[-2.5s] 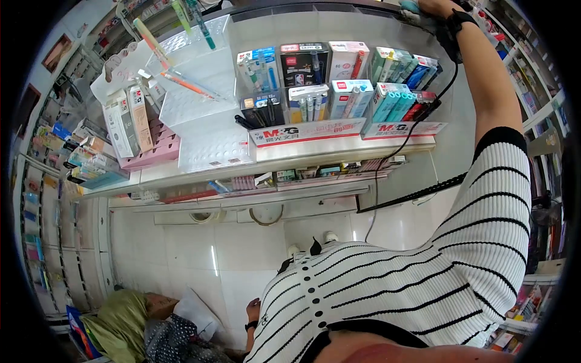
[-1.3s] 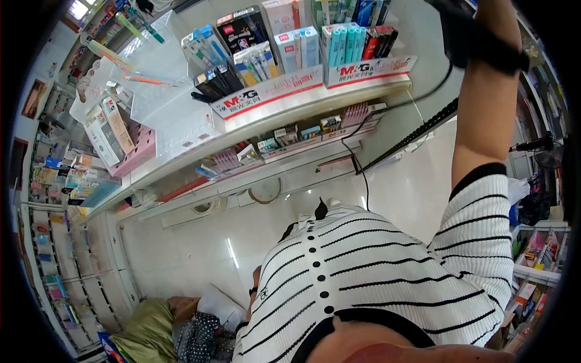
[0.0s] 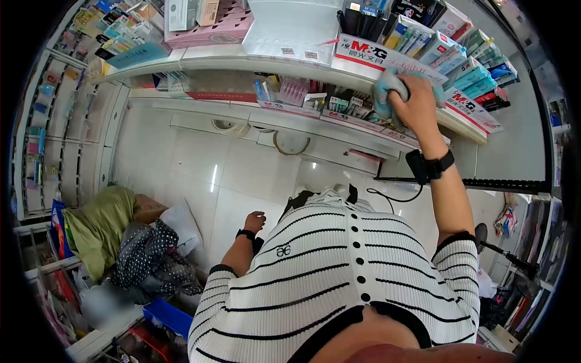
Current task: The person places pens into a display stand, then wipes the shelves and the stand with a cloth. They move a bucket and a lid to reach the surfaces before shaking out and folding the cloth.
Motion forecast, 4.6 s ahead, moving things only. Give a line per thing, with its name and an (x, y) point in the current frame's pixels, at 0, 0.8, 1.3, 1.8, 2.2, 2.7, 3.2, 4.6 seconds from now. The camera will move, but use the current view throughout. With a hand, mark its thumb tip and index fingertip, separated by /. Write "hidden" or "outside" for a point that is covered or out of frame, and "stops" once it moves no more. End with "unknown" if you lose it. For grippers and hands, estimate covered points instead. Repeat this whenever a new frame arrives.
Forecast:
blue and grey cleaning cloth: (399, 90) (400, 93) (401, 92) (397, 92) (397, 92) (399, 92) (399, 106) (397, 139)
left hand: (264, 218)/(265, 212) (273, 207)/(273, 202) (273, 212)/(272, 206) (273, 215)/(273, 209) unknown
right hand: (395, 92)/(400, 78) (394, 90)/(400, 79) (394, 91)/(400, 80) (392, 91)/(400, 81) (392, 92)/(401, 82) (393, 95)/(401, 83) (397, 118)/(404, 105) (385, 140)/(396, 139)

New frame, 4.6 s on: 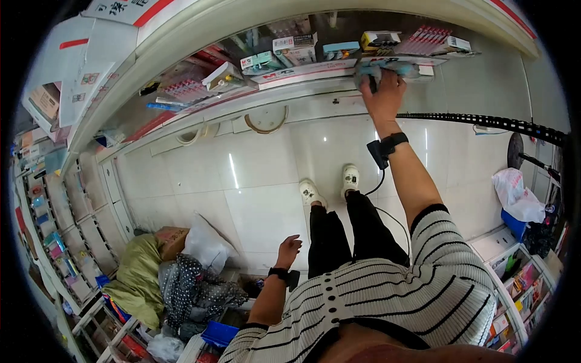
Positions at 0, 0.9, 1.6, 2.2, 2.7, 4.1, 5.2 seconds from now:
blue and grey cleaning cloth: (383, 71) (323, 77) (339, 105) (351, 88) (374, 80) (377, 81) (315, 69)
left hand: (298, 242)/(299, 236) (286, 243)/(287, 238) (278, 136)/(279, 127) (276, 106)/(274, 96) (288, 93)/(285, 84) (290, 91)/(293, 79) (291, 91)/(293, 78)
right hand: (366, 80)/(383, 71) (297, 97)/(309, 81) (345, 121)/(341, 107) (340, 83)/(349, 74) (374, 77)/(380, 67) (376, 76)/(388, 68) (315, 74)/(310, 64)

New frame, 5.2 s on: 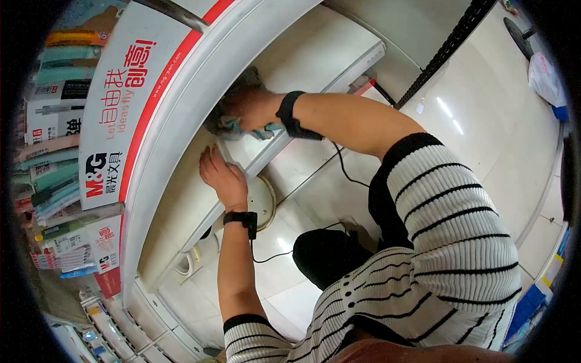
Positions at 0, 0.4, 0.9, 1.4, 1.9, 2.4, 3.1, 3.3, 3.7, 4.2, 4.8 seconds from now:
blue and grey cleaning cloth: (241, 109) (324, 27) (273, 88) (331, 35) (344, 22) (262, 107) (203, 182) (204, 174) (305, 64) (219, 196) (241, 175)
right hand: (245, 115)/(232, 107) (309, 21)/(310, 7) (292, 96)/(277, 83) (324, 57)/(320, 40) (352, 39)/(354, 27) (275, 126)/(265, 104) (213, 196)/(201, 177) (220, 178)/(215, 166) (310, 74)/(311, 58) (243, 192)/(220, 201) (274, 165)/(241, 174)

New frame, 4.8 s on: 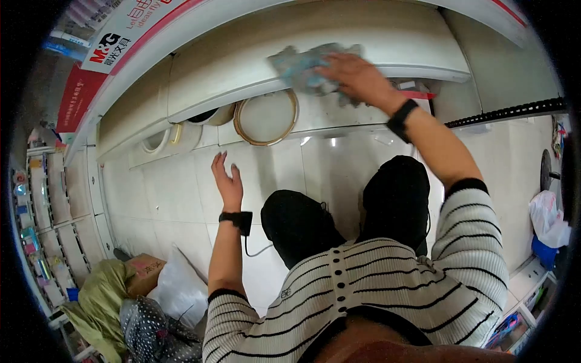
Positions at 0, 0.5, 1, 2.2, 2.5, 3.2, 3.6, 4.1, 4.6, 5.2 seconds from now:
blue and grey cleaning cloth: (313, 70) (427, 37) (409, 34) (330, 35) (222, 60) (285, 33) (193, 73) (246, 61) (177, 99) (236, 78)
left hand: (233, 166)/(225, 152) (324, 79)/(327, 58) (412, 45)/(409, 23) (340, 49)/(353, 32) (237, 60)/(243, 44) (293, 30)/(299, 18) (193, 56)/(190, 48) (258, 74)/(262, 57) (183, 109)/(187, 98) (265, 86)/(267, 72)
right hand: (345, 85)/(319, 68) (434, 36)/(439, 21) (439, 47)/(443, 35) (415, 51)/(415, 38) stops

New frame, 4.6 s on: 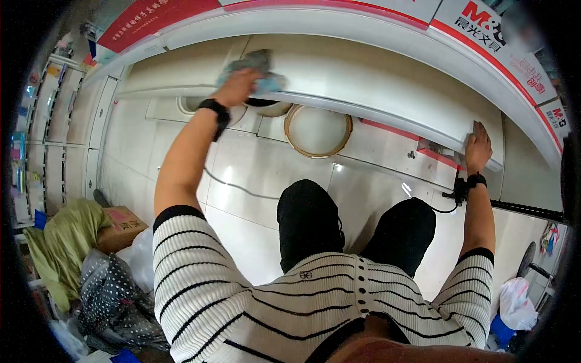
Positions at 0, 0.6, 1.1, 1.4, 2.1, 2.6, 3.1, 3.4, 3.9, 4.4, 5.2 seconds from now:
blue and grey cleaning cloth: (251, 74) (332, 88) (238, 75) (315, 85) (246, 67) (390, 92) (352, 72) (289, 66) (442, 115) (453, 119) (434, 95)
left hand: (253, 88)/(261, 79) (358, 111)/(362, 98) (242, 80)/(243, 69) (335, 98)/(339, 87) (256, 75)/(257, 63) (418, 120)/(427, 110) (362, 92)/(376, 78) (303, 77)/(306, 60) (460, 139)/(467, 129) (473, 144)/(474, 129) (430, 91)/(418, 72)
right hand: (475, 135)/(478, 122) (474, 135)/(479, 122) (474, 135)/(477, 122) (472, 136)/(476, 122) (472, 134)/(476, 122) (473, 135)/(477, 123) (473, 135)/(478, 124) (475, 134)/(480, 123) (488, 133)/(494, 126) stops

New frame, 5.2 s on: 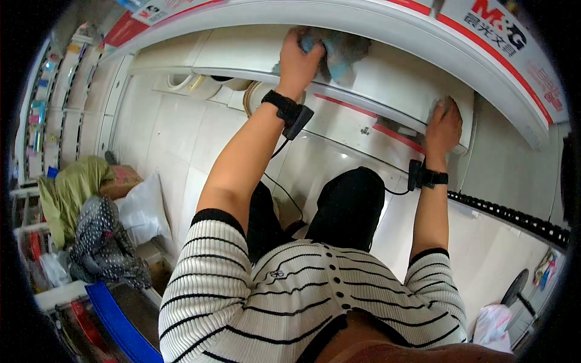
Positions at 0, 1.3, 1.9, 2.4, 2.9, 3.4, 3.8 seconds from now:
blue and grey cleaning cloth: (330, 53) (243, 41) (187, 52) (174, 61) (171, 62) (205, 47) (253, 45)
left hand: (320, 48)/(309, 34) (165, 80)/(162, 73) (170, 87)/(165, 83) (161, 93)/(162, 94) (139, 105)/(142, 103) (142, 83)/(146, 79) (152, 84)/(157, 81)
right hand: (440, 102)/(450, 98) (238, 56)/(249, 44) (192, 68)/(191, 57) (180, 76)/(175, 71) (169, 72)/(168, 67) (200, 41)/(209, 33) (244, 32)/(264, 26)

